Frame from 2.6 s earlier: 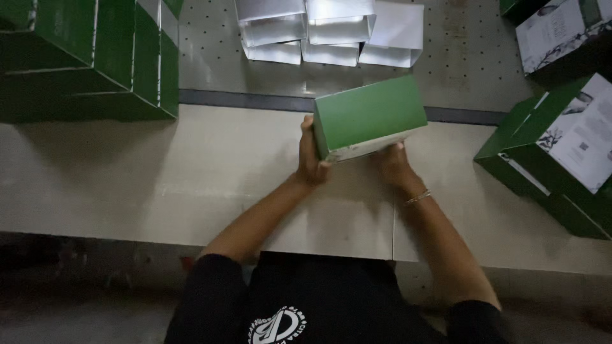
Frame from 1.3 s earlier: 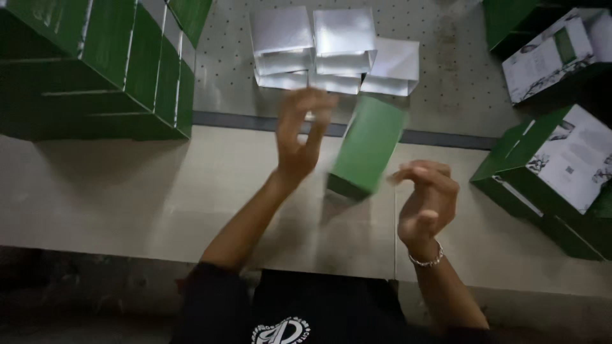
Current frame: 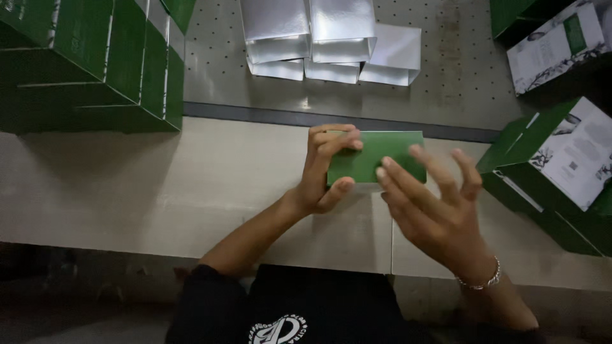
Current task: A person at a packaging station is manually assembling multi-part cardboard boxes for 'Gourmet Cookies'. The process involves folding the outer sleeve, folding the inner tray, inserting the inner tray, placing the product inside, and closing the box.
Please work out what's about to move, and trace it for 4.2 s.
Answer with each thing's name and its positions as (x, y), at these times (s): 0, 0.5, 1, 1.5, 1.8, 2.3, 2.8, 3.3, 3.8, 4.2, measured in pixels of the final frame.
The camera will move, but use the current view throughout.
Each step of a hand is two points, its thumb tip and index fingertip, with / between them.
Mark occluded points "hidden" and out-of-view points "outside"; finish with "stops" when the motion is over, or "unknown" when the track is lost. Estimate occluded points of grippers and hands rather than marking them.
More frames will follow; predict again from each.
green and white cookie box: (377, 159) (374, 158) (376, 163) (377, 165) (377, 173) (377, 157) (370, 153) (369, 146) stops
left hand: (349, 184)/(356, 144) (320, 231)/(339, 121) (353, 165)/(358, 117) (358, 165)/(367, 113) (398, 151)/(408, 86) (297, 166)/(319, 89) (333, 164)/(317, 123) (336, 180)/(327, 128) (320, 190)/(332, 142) (318, 193)/(329, 142)
right hand: (386, 188)/(380, 180) (335, 199)/(315, 187) (398, 162)/(396, 139) (376, 133)/(393, 140) (383, 148)/(374, 131) (427, 132)/(371, 115) (370, 201)/(366, 165) (376, 165)/(388, 123) (375, 168)/(397, 148) (383, 195)/(410, 159)

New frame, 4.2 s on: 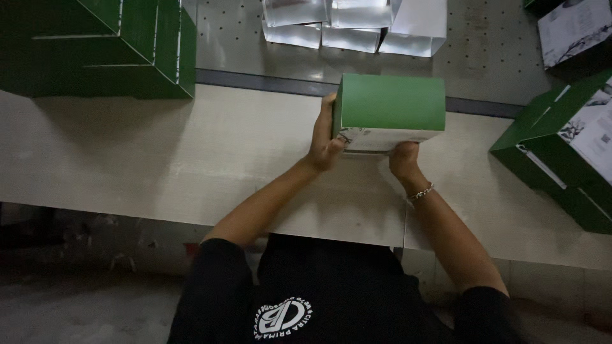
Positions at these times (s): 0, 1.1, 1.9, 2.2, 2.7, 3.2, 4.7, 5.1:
green and white cookie box: (390, 111) (395, 100) (393, 103) (399, 96) (396, 115) (394, 126) (386, 113) (386, 112)
left hand: (337, 154)/(349, 104) (368, 118)/(385, 105) (373, 152)/(384, 146) (390, 112)/(389, 103) (414, 112)/(411, 115) (430, 117)/(437, 91) (350, 165)/(339, 78) (350, 164)/(349, 111)
right hand: (398, 168)/(429, 130) (432, 118)/(419, 88) (411, 141)/(411, 127) (455, 111)/(428, 108) (381, 58)/(361, 66) (382, 58)/(375, 54) (395, 167)/(396, 120) (389, 164)/(403, 123)

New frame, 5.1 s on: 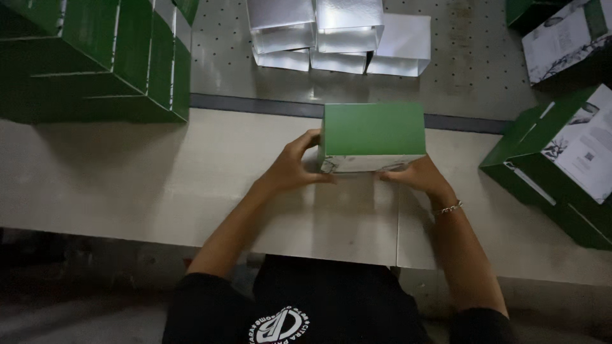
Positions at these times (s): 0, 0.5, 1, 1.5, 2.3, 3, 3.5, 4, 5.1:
green and white cookie box: (373, 136) (373, 138) (373, 136) (374, 135) (462, 61) (412, 102) (401, 141) (394, 174) (399, 179)
taped brown cardboard block: hidden hidden hidden hidden (356, 158) (236, 149) stops
left hand: (338, 188)/(336, 137) (346, 184)/(338, 144) (350, 184)/(342, 141) (342, 186)/(341, 139) (353, 191)/(343, 135) (272, 199)/(224, 174) (381, 193)/(350, 114) (386, 176)/(359, 125) (214, 223)/(171, 222)
right hand: (379, 185)/(392, 144) (365, 182)/(373, 149) (356, 183)/(361, 145) (370, 183)/(372, 144) (479, 116)/(456, 110) (459, 108)/(419, 102) (453, 191)/(401, 167) (424, 184)/(443, 142) (408, 190)/(365, 172)

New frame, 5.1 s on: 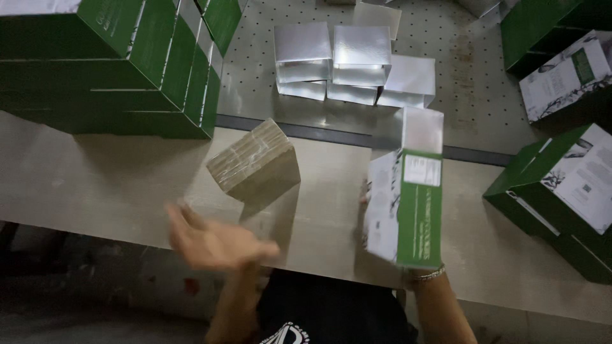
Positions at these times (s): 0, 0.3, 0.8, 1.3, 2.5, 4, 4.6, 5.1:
green and white cookie box: (405, 196) (456, 173) (479, 116) (477, 122) (359, 22) (249, 12) (246, 11) (246, 20)
taped brown cardboard block: (254, 162) (276, 164) (384, 176) stops
silver inner sleeve: (409, 82) (409, 82) (409, 82) (416, 80) (474, 95) stops
stack of silver inner sleeves: (332, 63) (332, 63) (332, 63) (337, 59) (403, 63) stops
left hand: (233, 227)/(195, 222) (294, 193)/(280, 176) (293, 142)/(304, 117) (274, 24)/(289, 20) (357, 115)/(311, 43) (271, 54)/(258, 28) (261, 56)/(259, 36) (199, 128)/(142, 151)
right hand: (414, 207)/(374, 189) (460, 179)/(420, 164) (471, 124)/(442, 122) (465, 121)/(435, 116) (393, 69)/(395, 45) (408, 152)/(391, 142) (409, 148)/(393, 140) (407, 154)/(391, 145)

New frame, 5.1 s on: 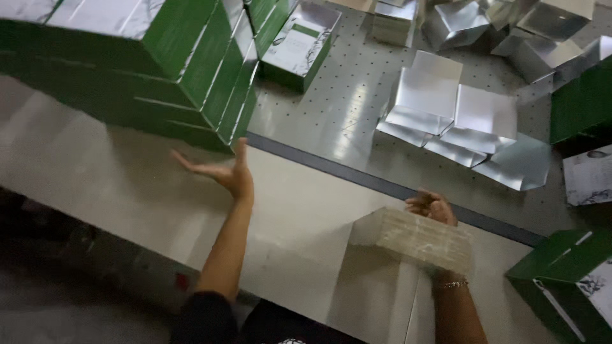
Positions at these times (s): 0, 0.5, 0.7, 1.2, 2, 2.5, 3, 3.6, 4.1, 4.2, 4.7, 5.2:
taped brown cardboard block: (413, 241) (413, 241) (413, 241) (413, 241) (413, 241) (413, 241) (413, 241) (414, 235) (414, 240) (414, 236) (414, 223) (357, 213)
stack of green cookie boxes: (134, 57) (130, 54) (124, 51) (131, 48) (137, 53) (129, 45) (130, 45) (227, 78) stops
left hand: (234, 147)/(173, 160) (84, 127)/(73, 113) (86, 109)/(75, 104) (85, 82)/(73, 85) (177, 143)/(167, 141) (243, 125)/(165, 133) (238, 132)/(165, 127) (245, 148)/(178, 159) (361, 261)/(369, 225) (358, 259)/(369, 225) (368, 243)/(374, 211) (339, 250)/(329, 210)
right hand: (436, 208)/(419, 194) (431, 208)/(416, 195) (434, 208)/(418, 193) (435, 206)/(418, 191) (441, 203)/(420, 190) (440, 203)/(420, 191) (441, 203)/(418, 189) (447, 239)/(430, 199) (383, 266)/(391, 245) (386, 264)/(396, 242) (391, 252)/(412, 230) (437, 232)/(447, 214)

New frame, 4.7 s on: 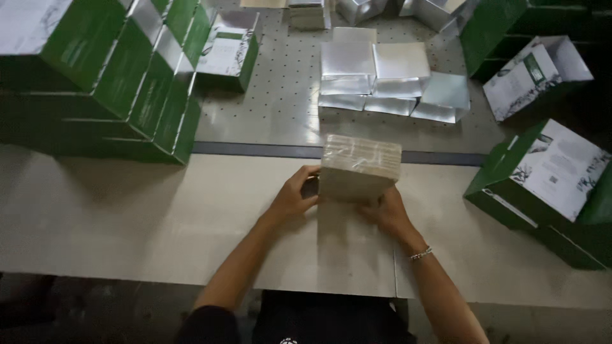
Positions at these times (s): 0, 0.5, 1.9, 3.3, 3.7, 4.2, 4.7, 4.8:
taped brown cardboard block: (359, 170) (308, 178) (284, 169) (284, 169) (284, 169) (284, 169) (338, 179) (344, 179)
silver inner sleeve: (443, 97) (443, 97) (403, 188) (407, 190) (404, 190) (401, 187) (421, 147) (411, 144)
left hand: (330, 204)/(327, 174) (305, 218)/(287, 187) (404, 198)/(388, 150) (384, 170)/(384, 160) (380, 176)/(378, 158) (308, 224)/(287, 223) (340, 210)/(325, 172) (349, 208)/(337, 169)
right hand: (351, 206)/(365, 182) (386, 176)/(391, 159) (423, 219)/(478, 199) (459, 181)/(423, 192) (454, 182)/(418, 193) (434, 187)/(411, 196) (447, 172)/(442, 147) (443, 172)/(456, 135)

